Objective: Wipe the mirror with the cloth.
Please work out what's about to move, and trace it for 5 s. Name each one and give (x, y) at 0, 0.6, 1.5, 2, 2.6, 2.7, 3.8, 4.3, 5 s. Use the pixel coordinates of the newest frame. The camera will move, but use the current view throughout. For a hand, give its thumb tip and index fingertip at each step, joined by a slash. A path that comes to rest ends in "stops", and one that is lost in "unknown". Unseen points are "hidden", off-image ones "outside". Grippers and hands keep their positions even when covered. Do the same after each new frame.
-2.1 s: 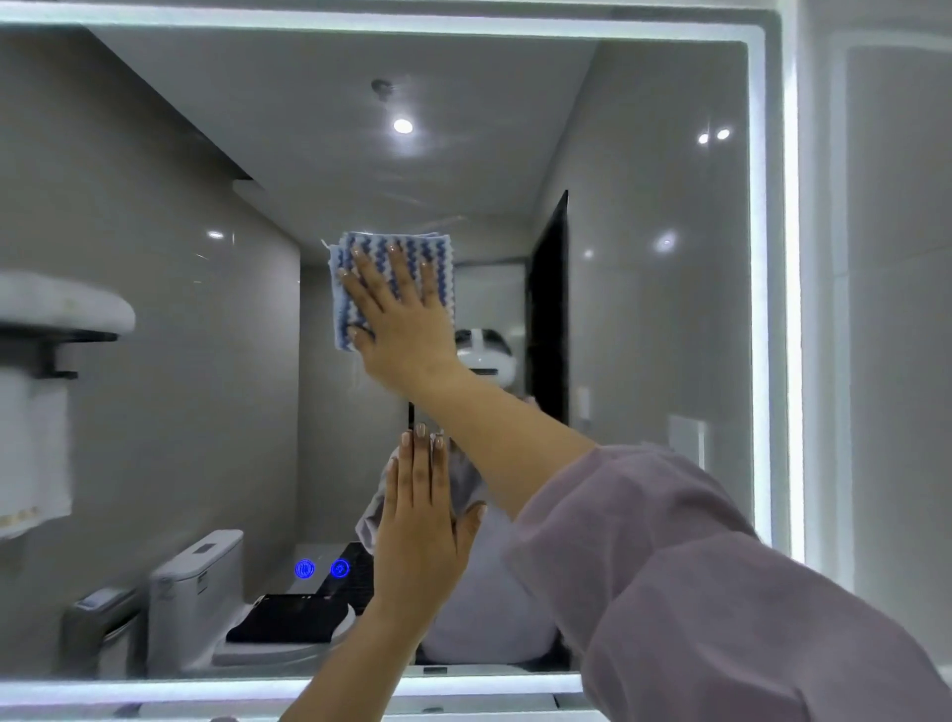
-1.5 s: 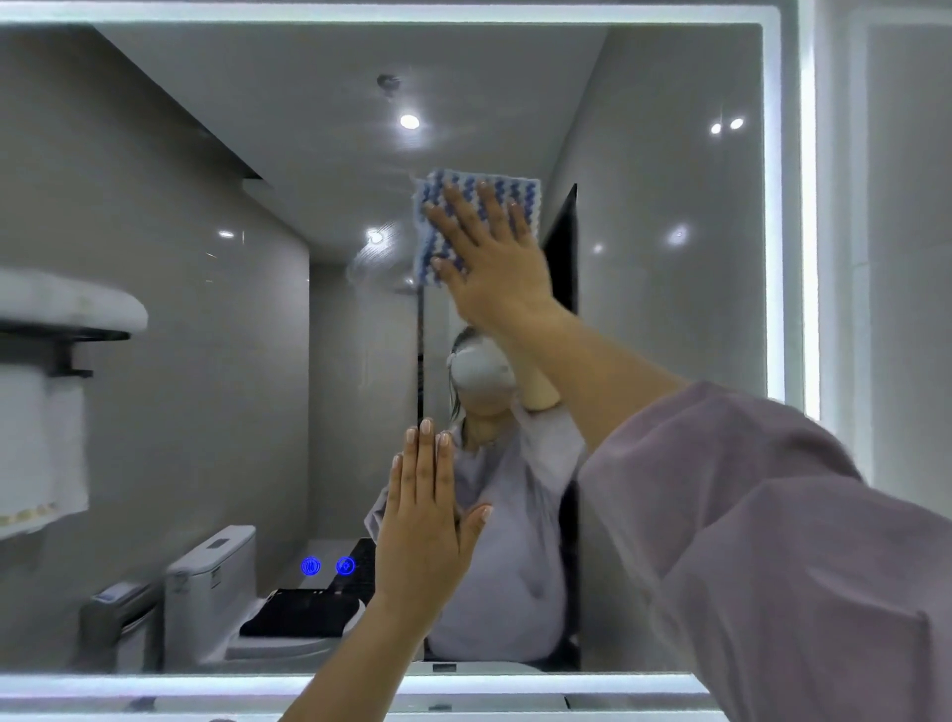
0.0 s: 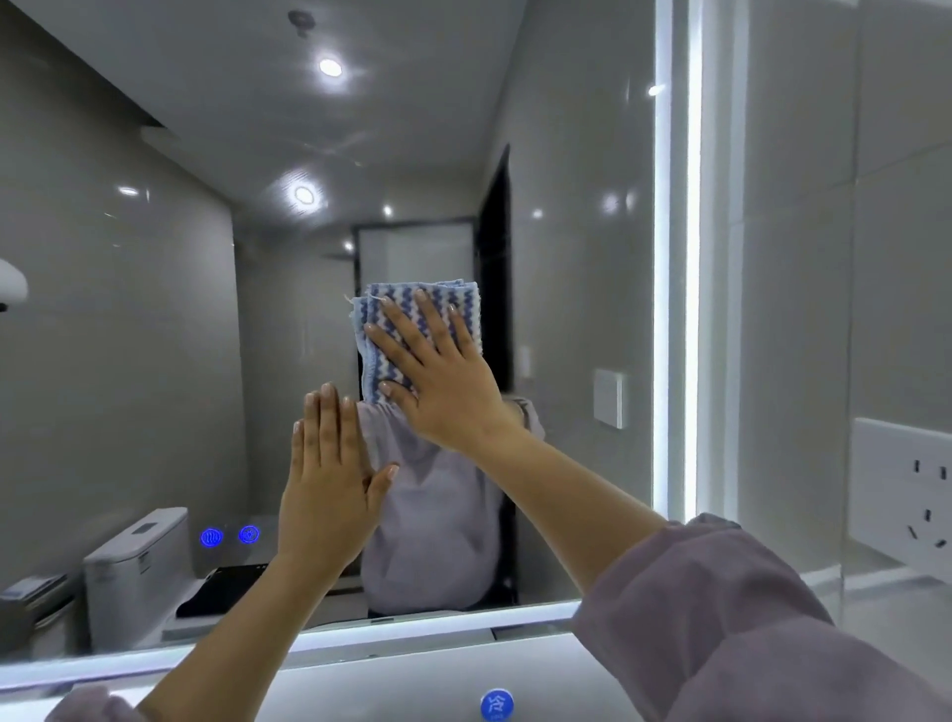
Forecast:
blue and white striped cloth: (418, 339) (600, 342) (610, 366) (515, 400) (488, 413) (495, 415) (638, 416) (540, 447) (453, 509)
right hand: (388, 379)/(380, 323) (560, 375)/(569, 318) (567, 388)/(598, 340) (468, 433)/(483, 375) (451, 449)/(455, 391) (462, 452)/(463, 395) (608, 403)/(658, 367) (495, 475)/(519, 421) (422, 547)/(424, 487)

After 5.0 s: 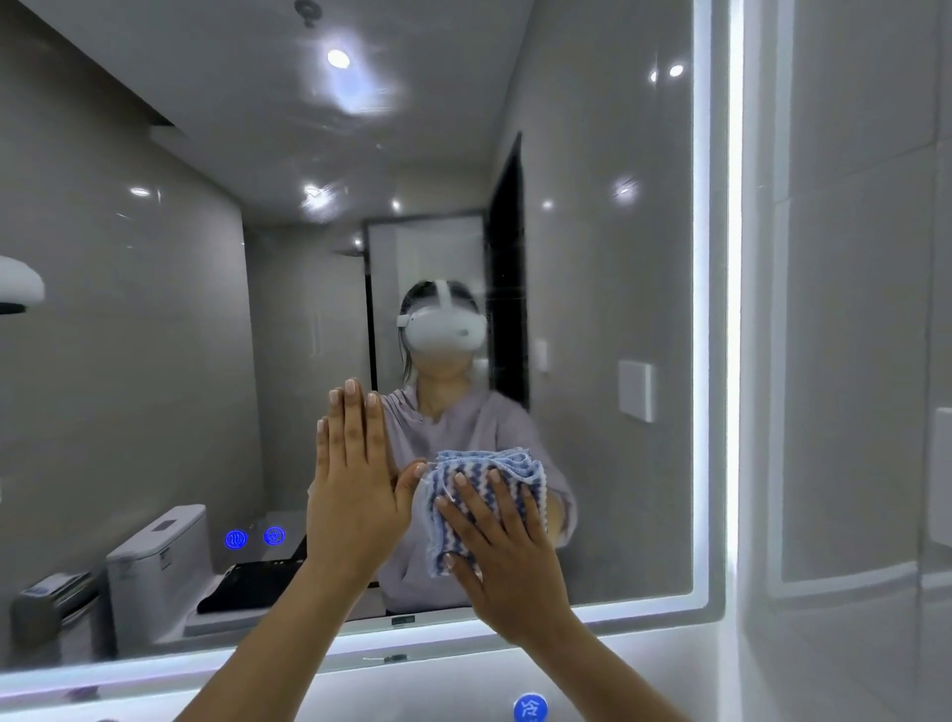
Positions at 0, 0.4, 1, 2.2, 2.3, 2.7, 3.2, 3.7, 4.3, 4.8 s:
blue and white striped cloth: (483, 508) (625, 511) (667, 527) (530, 589) (554, 586) (658, 574) (681, 546) (686, 382) (639, 307) (449, 299)
right hand: (452, 547)/(453, 486) (594, 545)/(594, 489) (624, 547)/(647, 496) (493, 630)/(496, 568) (519, 623)/(521, 564) (618, 601)/(636, 545) (640, 564)/(666, 517) (648, 389)/(686, 347) (587, 328)/(627, 279) (408, 347)/(412, 280)

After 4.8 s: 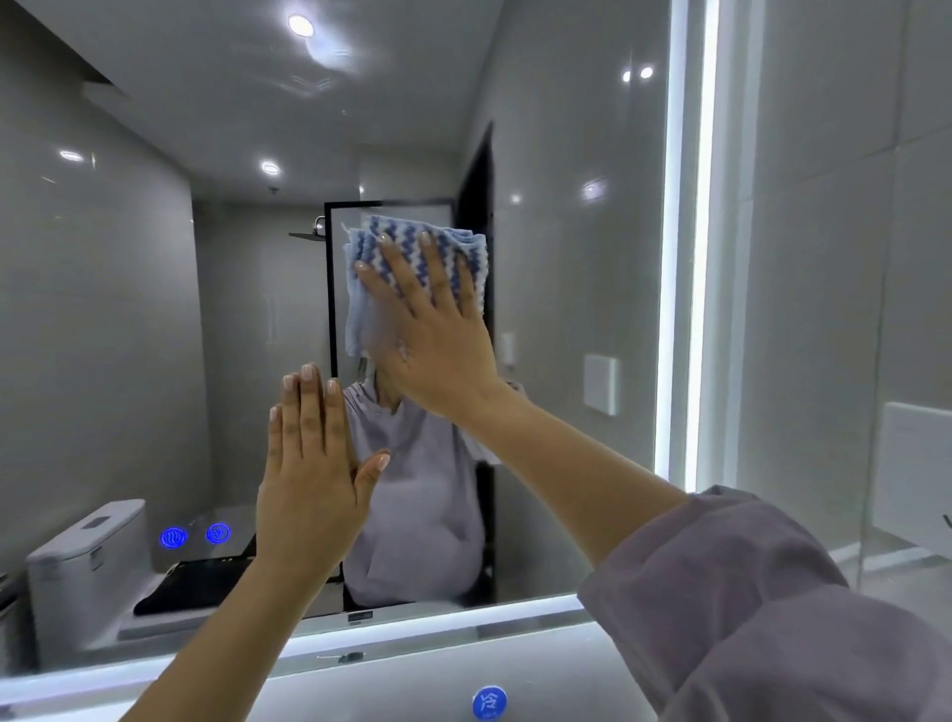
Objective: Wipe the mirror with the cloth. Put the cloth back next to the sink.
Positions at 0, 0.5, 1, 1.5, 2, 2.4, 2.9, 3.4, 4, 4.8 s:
blue and white striped cloth: (416, 283) (525, 244) (658, 261) (521, 260) (381, 296) (478, 354) (647, 382) (616, 429) outside outside
left hand: (384, 444)/(321, 381) (384, 444)/(320, 384) (383, 446)/(322, 382) (384, 443)/(322, 381) (385, 446)/(321, 379) (383, 449)/(322, 380) (383, 447)/(320, 381) (438, 572)/(404, 488) outside outside
right hand: (372, 331)/(377, 260) (490, 278)/(492, 222) (626, 278)/(645, 235) (476, 287)/(498, 229) (349, 340)/(337, 284) (446, 390)/(435, 340) (612, 404)/(617, 358) (618, 432)/(620, 400) outside outside

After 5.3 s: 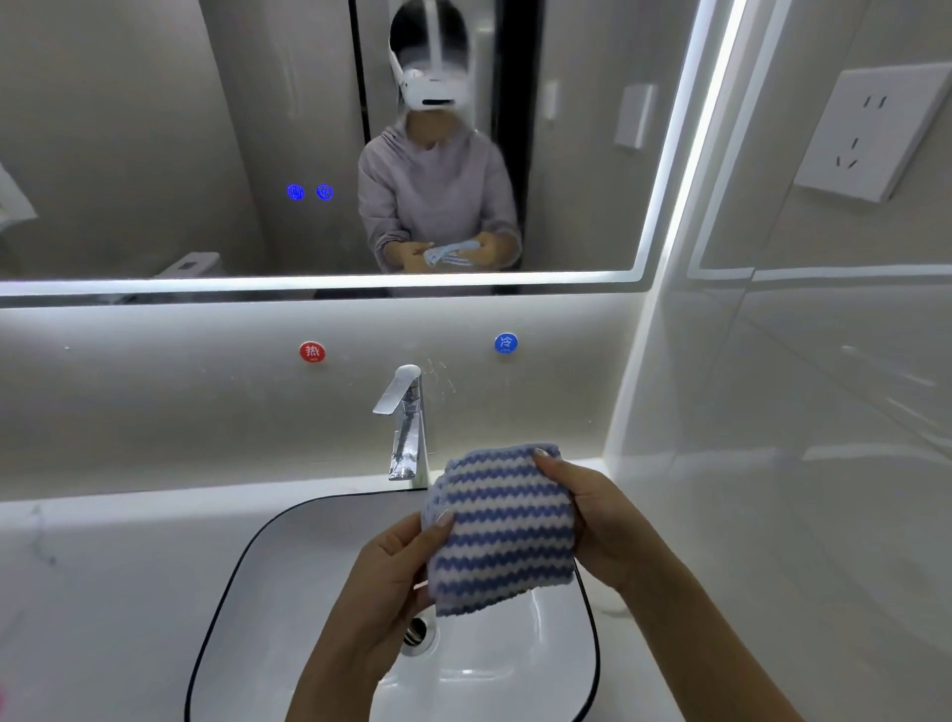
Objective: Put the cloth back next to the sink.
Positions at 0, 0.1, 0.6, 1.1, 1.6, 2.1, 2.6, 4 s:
blue and white striped cloth: (500, 527) (491, 528) (447, 555) (496, 568) (598, 514) (600, 475) (585, 491) (580, 513)
left hand: (449, 523)/(467, 515) (443, 521)/(460, 505) (411, 537)/(417, 517) (453, 555)/(451, 530) (565, 509)/(561, 500) (572, 466)/(573, 456) (556, 482)/(560, 482) (582, 540)/(557, 505)
right hand: (536, 453)/(512, 473) (531, 458)/(505, 478) (490, 555)/(481, 548) (540, 554)/(533, 548) (629, 494)/(616, 493) (625, 461)/(613, 464) (602, 486)/(595, 487) (595, 525)/(601, 500)

